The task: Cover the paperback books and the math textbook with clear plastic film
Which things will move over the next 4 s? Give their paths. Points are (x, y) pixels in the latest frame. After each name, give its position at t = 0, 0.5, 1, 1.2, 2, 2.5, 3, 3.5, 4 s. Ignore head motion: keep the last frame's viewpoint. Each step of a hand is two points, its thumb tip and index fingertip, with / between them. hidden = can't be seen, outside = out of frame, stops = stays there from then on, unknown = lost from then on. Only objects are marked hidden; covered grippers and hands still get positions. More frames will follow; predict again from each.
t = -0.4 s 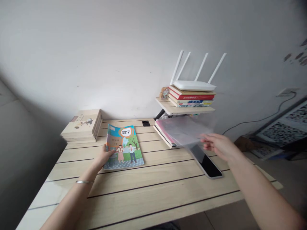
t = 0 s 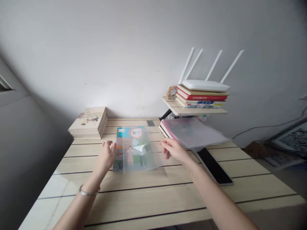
clear plastic book cover: (141, 150) (137, 147) (134, 145) (133, 150) (134, 151) (133, 150) (133, 151) (129, 148) (126, 148)
left hand: (116, 144)/(115, 144) (140, 163)/(136, 146) (124, 149)/(121, 138) (104, 150)/(104, 143) (111, 172)/(115, 159) (126, 173)/(127, 157) (148, 158)/(148, 149) (139, 159)/(141, 150) (138, 160)/(140, 150)
right hand: (160, 144)/(160, 146) (145, 142)/(143, 144) (142, 153)/(136, 145) (145, 184)/(138, 160) (167, 163)/(152, 159) (168, 165)/(155, 158) (167, 159)/(169, 151) (147, 150)/(149, 151) (138, 151)/(136, 149)

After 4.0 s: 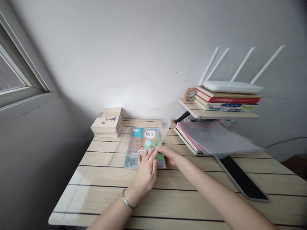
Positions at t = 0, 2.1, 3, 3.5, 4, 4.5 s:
colorful math textbook: (145, 146) (172, 180) (187, 175) (185, 174) (180, 176) (180, 168)
clear plastic book cover: (143, 147) (140, 163) (145, 163) (149, 168) (148, 173) (150, 173)
left hand: (155, 160)/(157, 150) (139, 157)/(142, 148) (140, 187)/(136, 170) (144, 191)/(151, 175) (146, 208)/(151, 184) (158, 200)/(154, 179)
right hand: (154, 151)/(152, 149) (179, 196)/(181, 185) (207, 182)/(202, 177) (201, 175)/(194, 169) (191, 176)/(184, 170) (192, 168)/(185, 163)

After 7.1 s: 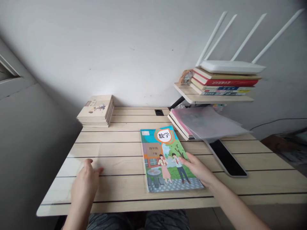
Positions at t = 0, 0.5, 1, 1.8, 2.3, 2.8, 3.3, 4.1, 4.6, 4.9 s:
colorful math textbook: (167, 158) (166, 157) (166, 157) (166, 158) (164, 159) (164, 161) (165, 161) (162, 162) stops
clear plastic book cover: (137, 161) (135, 161) (130, 164) (130, 164) (130, 164) (130, 164) (130, 164) (118, 169) stops
left hand: (98, 166)/(92, 161) (145, 188)/(152, 171) (144, 191)/(149, 172) (148, 191)/(149, 172) (156, 193)/(149, 169) (150, 191)/(151, 182) (116, 160)/(117, 154) (115, 151)/(117, 145) (116, 150)/(116, 150) (114, 149)/(115, 153)

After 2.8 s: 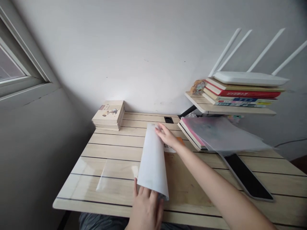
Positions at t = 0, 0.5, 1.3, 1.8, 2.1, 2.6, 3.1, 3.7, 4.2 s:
colorful math textbook: (174, 170) (174, 170) (171, 171) (171, 171) (171, 171) (167, 168) (162, 167) (165, 170) (165, 171)
clear plastic book cover: (134, 166) (134, 166) (127, 172) (127, 172) (126, 171) (123, 168) (123, 170) stops
left hand: (158, 200)/(160, 190) (125, 162)/(126, 157) (124, 154)/(126, 148) (125, 153)/(125, 153) (124, 152)/(124, 156) (124, 154)/(125, 153) (124, 154)/(126, 153) (124, 157)/(128, 152) (124, 157)/(127, 158)
right hand: (155, 130)/(155, 125) (141, 133)/(142, 135) (135, 139)/(137, 140) (136, 139)/(136, 140) (135, 138)/(136, 140) (132, 134)/(132, 135) (130, 194)/(128, 177) (133, 202)/(125, 187) (132, 196)/(126, 187)

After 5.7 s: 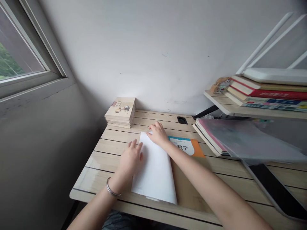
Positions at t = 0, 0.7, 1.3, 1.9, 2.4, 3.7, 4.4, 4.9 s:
clear plastic book cover: (137, 165) (137, 164) (136, 160) (139, 158) (147, 157) (140, 166) (143, 170) (144, 172)
left hand: (139, 151)/(141, 143) (134, 133)/(133, 133) (138, 123)/(146, 123) unknown
right hand: (147, 132)/(149, 130) (149, 129)/(150, 131) (151, 125)/(152, 128) (152, 123)/(151, 126) (158, 121)/(158, 126) (168, 185)/(159, 179) (150, 132)/(151, 133) (152, 134)/(154, 133)

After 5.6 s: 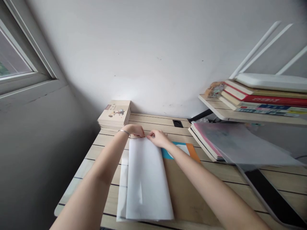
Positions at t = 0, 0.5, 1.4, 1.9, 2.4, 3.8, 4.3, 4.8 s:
colorful math textbook: (177, 179) (175, 179) (179, 183) (180, 182) (180, 181) (180, 181) (184, 181) (187, 180)
clear plastic book cover: (134, 177) (133, 174) (135, 175) (135, 173) (136, 171) (145, 172) (167, 173) (167, 176)
left hand: (143, 138)/(143, 139) (146, 136)/(147, 136) (150, 210)/(153, 221) (151, 214)/(150, 225) (150, 209)/(152, 216) (161, 215)/(165, 219) (157, 171)/(162, 171) (147, 129)/(145, 136)
right hand: (146, 137)/(148, 138) (149, 136)/(150, 138) (161, 222)/(151, 209) (164, 221)/(153, 210) (166, 219)/(157, 208) (169, 147)/(166, 142) (161, 131)/(162, 132) (161, 133)/(162, 133)

